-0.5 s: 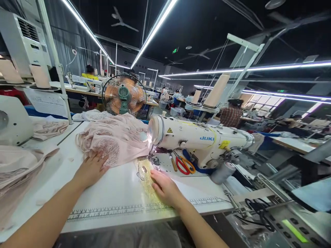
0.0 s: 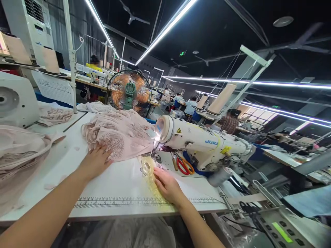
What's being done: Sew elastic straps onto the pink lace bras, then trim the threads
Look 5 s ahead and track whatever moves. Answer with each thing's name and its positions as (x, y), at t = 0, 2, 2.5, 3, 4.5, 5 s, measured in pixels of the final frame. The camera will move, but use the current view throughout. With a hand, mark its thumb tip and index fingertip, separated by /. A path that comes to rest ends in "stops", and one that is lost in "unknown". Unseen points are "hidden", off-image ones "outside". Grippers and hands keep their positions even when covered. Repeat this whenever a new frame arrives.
pink lace bra: (113, 143) (119, 130) stops
pink lace bra: hidden outside (119, 195) (101, 172) (114, 154) (114, 151)
pink elastic strap: (192, 183) (183, 186) (183, 186) (183, 186) (201, 174) (199, 176)
left hand: (111, 159)/(110, 150) outside (70, 188)/(78, 184) unknown

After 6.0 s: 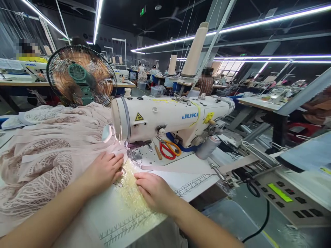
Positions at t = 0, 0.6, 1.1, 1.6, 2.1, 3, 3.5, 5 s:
pink lace bra: (52, 179) (42, 199) outside outside (30, 214) (64, 221) (53, 204) (60, 198)
pink elastic strap: (178, 169) (184, 174) (184, 174) (184, 174) (184, 174) (184, 174) (184, 174) (191, 169)
left hand: (122, 170)/(126, 162) (73, 221)/(80, 198) (19, 223)/(22, 220) unknown
right hand: (141, 188)/(134, 187) (126, 232)/(116, 228) outside outside outside outside/(134, 234) (122, 193)/(124, 182) (137, 198)/(141, 188)

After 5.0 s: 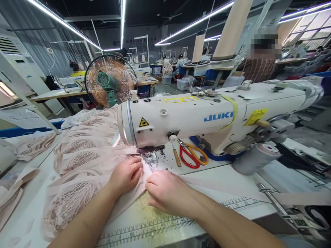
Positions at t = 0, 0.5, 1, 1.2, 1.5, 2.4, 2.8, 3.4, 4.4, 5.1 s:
pink lace bra: (83, 189) (81, 181) (77, 183) (76, 182) (76, 181) (79, 181) (75, 191) (75, 181) (76, 185) (89, 162)
pink elastic strap: (217, 187) (213, 189) (205, 191) (205, 191) (205, 190) (214, 191) (220, 194) (209, 190) (201, 194) (212, 203)
left hand: (140, 168)/(144, 167) (138, 175)/(144, 168) (139, 180)/(145, 171) (139, 179)/(145, 170) (138, 178)/(144, 171) (137, 171)/(143, 170) (135, 200)/(151, 190) (133, 181)/(145, 177) (114, 196)/(124, 181) (96, 174)/(98, 159)
right hand: (148, 205)/(153, 195) (149, 210)/(151, 198) (151, 204)/(147, 197) (151, 203)/(147, 198) (151, 205)/(145, 199) (152, 195)/(154, 190) (153, 200)/(149, 185) (148, 206)/(146, 182) (154, 189)/(146, 183) (154, 190)/(147, 184)

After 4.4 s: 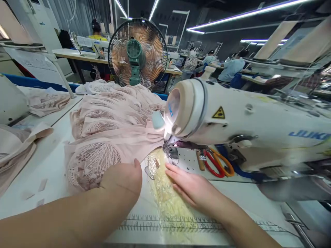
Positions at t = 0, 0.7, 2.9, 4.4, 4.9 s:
pink lace bra: (98, 157) (111, 132) (99, 112) stops
pink elastic strap: (241, 207) (256, 222) outside hidden hidden
left hand: (132, 178)/(142, 165) (110, 148)/(112, 133) unknown
right hand: (175, 183)/(164, 173) (177, 184)/(166, 175) outside unknown

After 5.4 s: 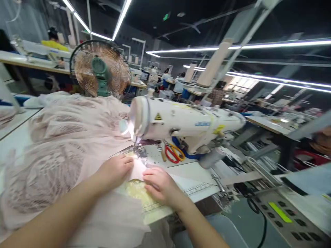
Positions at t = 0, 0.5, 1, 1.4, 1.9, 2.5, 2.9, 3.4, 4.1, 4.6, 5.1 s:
pink lace bra: (59, 183) (64, 173) (60, 171) (58, 170) (56, 175) (59, 170) (59, 169) (58, 167) (62, 193) outside (55, 211)
pink elastic strap: (189, 181) (197, 173) (184, 171) (182, 169) (178, 172) (185, 173) (186, 172) (186, 172) (215, 206) stops
left hand: (131, 166)/(135, 168) (132, 163)/(133, 163) (134, 163)/(132, 166) (135, 164)/(134, 163) (136, 165)/(133, 167) (128, 177)/(131, 179) unknown
right hand: (147, 184)/(143, 181) (149, 194)/(143, 189) (148, 198)/(141, 193) (147, 197)/(140, 189) (146, 198)/(139, 190) (140, 195)/(136, 184) (141, 194)/(137, 184) (142, 192)/(137, 185) (145, 232)/(139, 221) outside (145, 175)/(139, 178)

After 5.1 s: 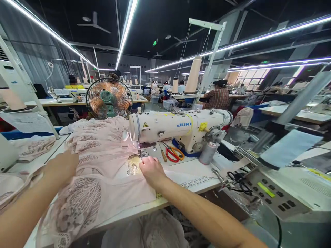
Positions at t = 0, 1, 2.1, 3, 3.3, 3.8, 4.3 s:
pink lace bra: (88, 196) (94, 180) (95, 170) (100, 166) stops
pink elastic strap: (191, 174) (174, 160) (172, 156) (173, 154) stops
left hand: (89, 158)/(88, 165) (136, 164)/(138, 165) (136, 165)/(139, 161) (137, 166)/(139, 160) (137, 165)/(139, 159) (137, 162)/(137, 157) (136, 174)/(144, 168)
right hand: (148, 173)/(143, 175) (133, 185)/(130, 177) (148, 176)/(145, 177) (149, 175)/(145, 178) (149, 174)/(145, 177) (147, 176)/(144, 176) (146, 178)/(140, 169)

